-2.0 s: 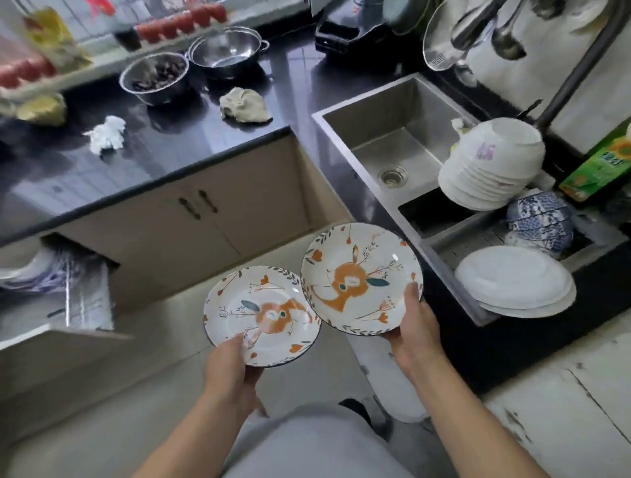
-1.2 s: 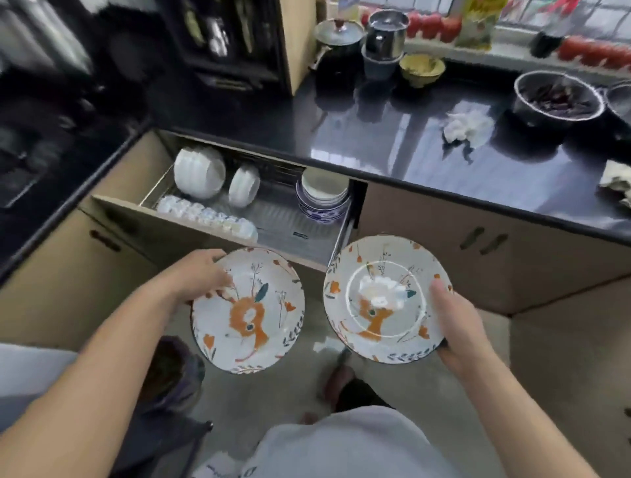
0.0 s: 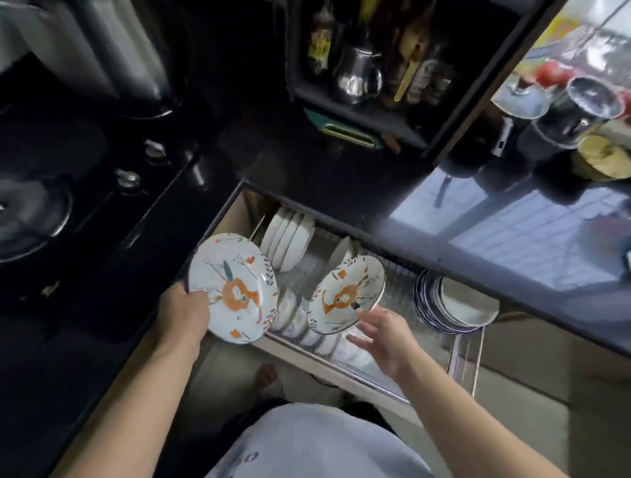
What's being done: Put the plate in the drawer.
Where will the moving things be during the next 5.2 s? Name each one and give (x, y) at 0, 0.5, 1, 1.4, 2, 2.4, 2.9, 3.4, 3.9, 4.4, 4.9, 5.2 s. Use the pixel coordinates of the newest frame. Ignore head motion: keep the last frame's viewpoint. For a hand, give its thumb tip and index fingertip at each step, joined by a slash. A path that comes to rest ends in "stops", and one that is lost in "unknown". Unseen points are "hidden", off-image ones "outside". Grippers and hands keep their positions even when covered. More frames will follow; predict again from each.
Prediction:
white plate with orange deer pattern: (346, 294) (315, 254) (308, 243) (302, 242) stops
white plate with orange deer pattern: (233, 289) (237, 276) (241, 272) (245, 275) (275, 294) (305, 314) (329, 263) (316, 247) (314, 246) (308, 247) stops
left hand: (202, 300)/(211, 285) (211, 288)/(214, 277) (220, 277)/(217, 268) (226, 280)/(223, 272) (248, 279)/(253, 273) (287, 264)/(290, 258) (249, 282)/(254, 284) (245, 283)/(248, 288) (245, 282)/(247, 289) (246, 284)/(248, 291) (265, 285)/(270, 292) (353, 297)/(353, 303)
right hand: (356, 320)/(354, 310) (306, 278)/(317, 270) (295, 263)/(308, 255) (289, 255)/(306, 250) (304, 238)/(289, 246) (321, 258)/(325, 276) (352, 263)/(338, 270) (315, 252)/(324, 257) (311, 243)/(314, 253) (309, 229)/(320, 235) (351, 295)/(355, 286) (453, 330)/(447, 324)

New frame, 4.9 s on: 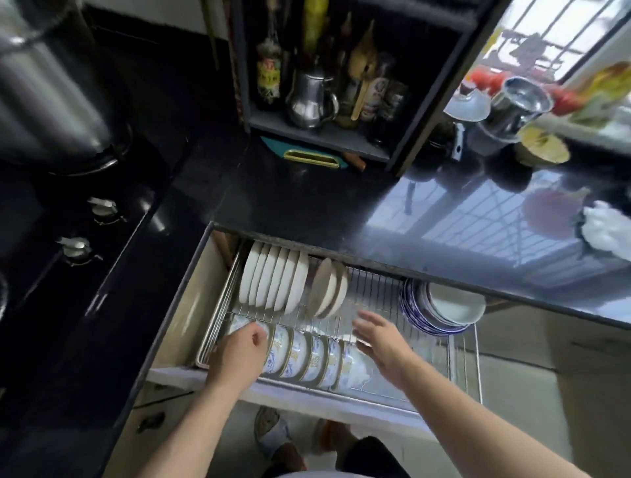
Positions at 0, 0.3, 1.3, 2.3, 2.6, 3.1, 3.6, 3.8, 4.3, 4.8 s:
left hand: (259, 336)/(266, 343) (361, 336)/(361, 341) outside outside outside outside outside outside outside outside
right hand: (353, 328)/(353, 315) (467, 350)/(458, 344) outside outside outside outside outside outside outside outside

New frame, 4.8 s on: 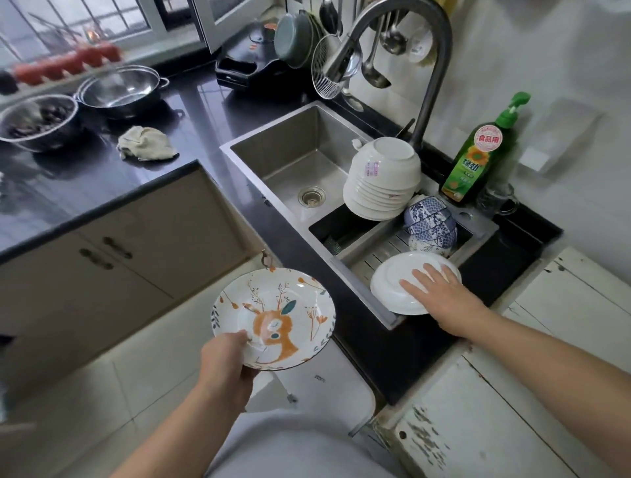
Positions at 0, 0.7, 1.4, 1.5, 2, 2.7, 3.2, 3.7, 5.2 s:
white plate with orange deer pattern: (273, 318) (232, 339) outside outside outside outside outside outside outside
white plate with orange deer pattern: (414, 283) (384, 252) outside outside outside outside outside outside outside
left hand: (251, 339)/(247, 330) (209, 367)/(211, 351) outside outside outside outside outside outside outside
right hand: (442, 310)/(406, 276) (402, 283)/(408, 263) outside outside outside outside outside outside outside

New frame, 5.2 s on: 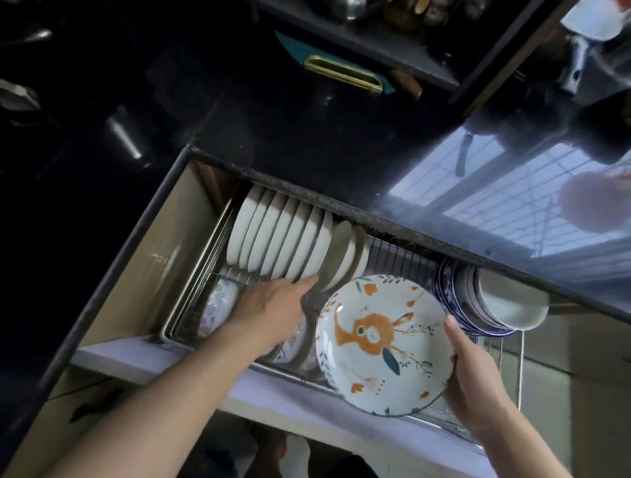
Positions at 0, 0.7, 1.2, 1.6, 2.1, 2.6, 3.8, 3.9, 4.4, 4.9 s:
white plate with orange deer pattern: (385, 344) (332, 288) (326, 263) (320, 244) (323, 246) (323, 243) (318, 246) stops
left hand: (288, 292)/(319, 265) (263, 287)/(306, 250) (272, 282)/(307, 248) (270, 285)/(304, 248) (267, 287)/(305, 250) (271, 291)/(305, 251) (316, 277)/(338, 241) (318, 277)/(336, 245) (324, 274)/(344, 244) (330, 272)/(339, 249)
right hand: (443, 317)/(412, 321) (332, 304)/(338, 294) (329, 250)/(339, 272) (317, 227)/(318, 242) (322, 233)/(332, 233) (326, 233)/(341, 226) (349, 285)/(343, 246) (343, 284)/(342, 246) (353, 284)/(352, 247) (394, 322)/(391, 299)

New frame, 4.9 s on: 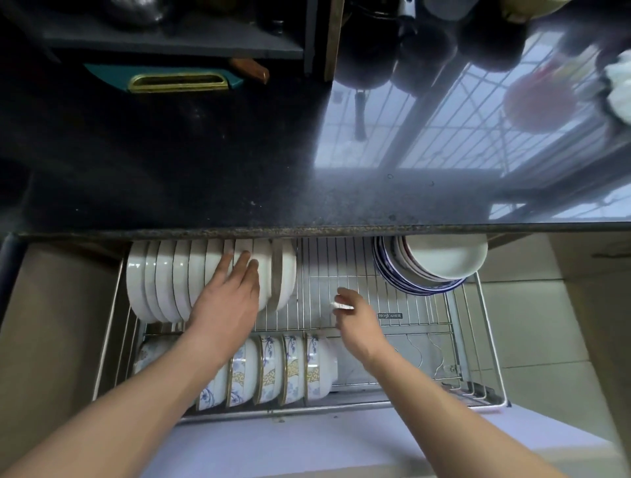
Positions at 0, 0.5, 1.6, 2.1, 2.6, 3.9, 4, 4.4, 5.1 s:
stack of blue-rimmed and white bowls: (430, 262) (442, 260) (422, 261) (408, 261) (356, 260) (346, 266) (344, 269) (344, 268) (342, 280)
left hand: (248, 298)/(256, 268) (373, 281)/(365, 262) (347, 413)/(330, 371) (345, 384)/(323, 336) (341, 377)/(317, 334) (332, 372)/(301, 336) (333, 373)/(303, 335) (331, 374)/(302, 337) (321, 409)/(308, 397)
right hand: (346, 317)/(338, 294) (469, 273)/(451, 265) (453, 281)/(429, 280) (454, 247)/(421, 250) (399, 259)/(376, 260) (372, 296)/(354, 284) (367, 304)/(350, 288) (365, 306)/(351, 291) (479, 356)/(459, 354)

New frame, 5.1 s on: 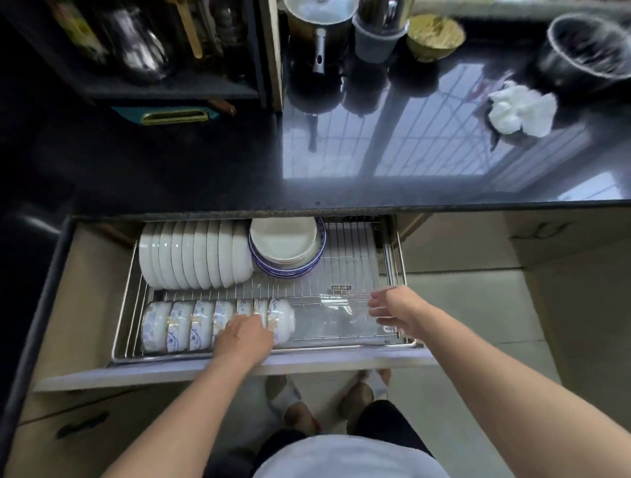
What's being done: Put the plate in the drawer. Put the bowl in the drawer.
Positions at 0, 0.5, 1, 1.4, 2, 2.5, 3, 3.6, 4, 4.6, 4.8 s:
left hand: (265, 328)/(259, 327) (579, 312)/(565, 299) outside outside outside outside outside outside outside outside outside
right hand: (380, 297)/(369, 299) outside outside outside outside outside outside outside outside outside outside

